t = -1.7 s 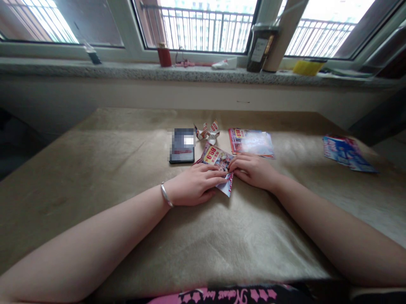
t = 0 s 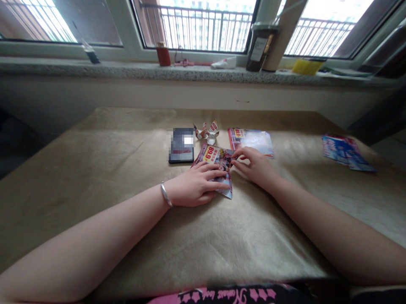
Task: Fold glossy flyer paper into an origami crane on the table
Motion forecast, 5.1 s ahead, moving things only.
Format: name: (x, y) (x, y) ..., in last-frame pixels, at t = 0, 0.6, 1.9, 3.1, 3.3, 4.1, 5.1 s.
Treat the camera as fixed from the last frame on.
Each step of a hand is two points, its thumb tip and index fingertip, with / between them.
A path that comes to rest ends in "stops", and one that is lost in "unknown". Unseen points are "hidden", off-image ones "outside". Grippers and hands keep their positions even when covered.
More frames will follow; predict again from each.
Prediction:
partly folded glossy flyer paper: (217, 165) (219, 160) (220, 160) (219, 175) (219, 174) (218, 168) (218, 156)
left hand: (215, 195)/(231, 189) (215, 193)/(229, 179) (217, 190)/(225, 176) (220, 191)/(226, 154) (219, 185)/(226, 154) (214, 173)/(223, 153) (218, 173)/(222, 165)
right hand: (233, 162)/(233, 160) (234, 157)/(238, 148) (232, 163)/(233, 153) (230, 170)/(235, 175) (233, 167)/(236, 173) (228, 179)/(228, 170) (230, 170)/(228, 170)

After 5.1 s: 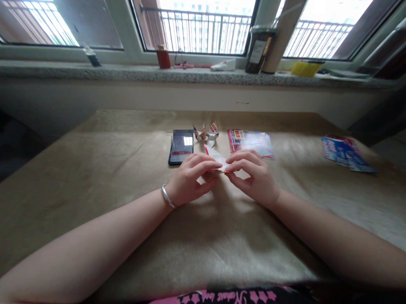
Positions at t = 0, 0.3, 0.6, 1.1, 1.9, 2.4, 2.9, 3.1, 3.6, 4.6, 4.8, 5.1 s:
left hand: (217, 177)/(222, 169) (220, 175)/(217, 171) (217, 172)/(217, 170) (214, 170)/(217, 169) (214, 170)/(215, 169) (215, 170)/(216, 169) (214, 169)/(215, 168) (213, 168)/(215, 167) (213, 169)/(214, 169) (213, 169)/(213, 169) (211, 170)/(211, 171) (218, 177)/(218, 178)

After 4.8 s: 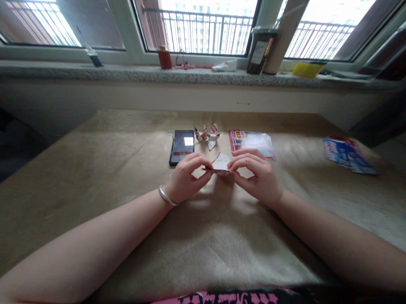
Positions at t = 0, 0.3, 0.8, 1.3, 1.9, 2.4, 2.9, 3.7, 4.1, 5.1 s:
left hand: (213, 170)/(213, 171) (219, 177)/(220, 178) (219, 176)/(217, 179) (219, 177)/(215, 179) (219, 177)/(216, 180) (217, 176)/(214, 179) (215, 175)/(213, 178) (215, 176)/(212, 178) (216, 175)/(212, 178) (216, 173)/(212, 173)
right hand: (233, 172)/(233, 175) (228, 177)/(227, 179) (227, 176)/(225, 179) (225, 176)/(224, 179) (225, 177)/(224, 179) (225, 175)/(225, 178) (227, 173)/(226, 176) (229, 171)/(228, 173) (231, 171)/(232, 172) (233, 171)/(233, 173)

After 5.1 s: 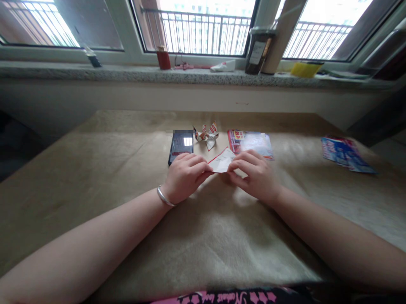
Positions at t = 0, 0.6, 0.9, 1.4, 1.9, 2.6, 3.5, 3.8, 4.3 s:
partly folded glossy flyer paper: (221, 161) (224, 161) (223, 158) (223, 158) (220, 168) (219, 170) (223, 170) (221, 168) (218, 166)
left hand: (214, 172)/(210, 173) (204, 161)/(208, 158) (206, 163)/(206, 159) (207, 167)/(212, 164) (206, 166)/(210, 165) (209, 172)/(211, 147) (217, 189)/(224, 181) (214, 191)/(226, 183) (215, 195)/(228, 186)
right hand: (230, 171)/(231, 173) (234, 171)/(235, 175) (230, 174)/(229, 175) (232, 165)/(230, 158) (230, 177)/(228, 180) (233, 182)/(230, 183) (239, 176)/(234, 179) (234, 172)/(231, 175) (233, 171)/(230, 174)

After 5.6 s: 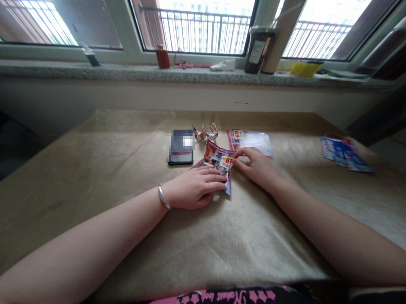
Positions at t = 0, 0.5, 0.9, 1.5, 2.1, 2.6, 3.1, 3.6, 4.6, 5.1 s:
left hand: (212, 197)/(231, 189) (214, 197)/(229, 191) (214, 197)/(229, 187) (214, 193)/(225, 179) (217, 189)/(225, 158) (216, 183)/(220, 154) (213, 175)/(218, 167) (214, 173)/(215, 167) (212, 170)/(212, 170) (211, 169)/(212, 170)
right hand: (234, 160)/(235, 160) (234, 160)/(235, 160) (230, 161)/(236, 153) (228, 165)/(229, 162) (227, 169)/(229, 169) (227, 172)/(229, 174) (227, 172)/(224, 174) (225, 175)/(223, 173) (226, 172)/(224, 172) (228, 171)/(225, 172)

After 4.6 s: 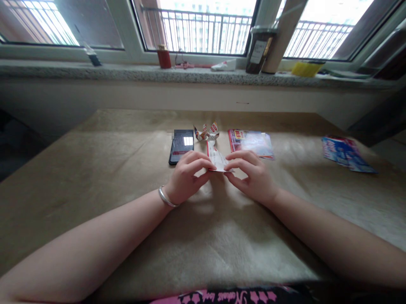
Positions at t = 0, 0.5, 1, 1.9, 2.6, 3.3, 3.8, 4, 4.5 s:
left hand: (215, 170)/(214, 171) (213, 170)/(214, 171) (212, 170)/(213, 171) (214, 172)/(213, 174) (218, 177)/(218, 177) (217, 177)/(215, 179) (216, 174)/(214, 177) stops
right hand: (228, 173)/(226, 172) (231, 171)/(228, 172) (229, 170)/(228, 173) (230, 173)/(228, 176) (225, 177)/(224, 180) (226, 176)/(224, 178) (228, 173)/(227, 176) (229, 172)/(228, 175) (230, 170)/(230, 174)

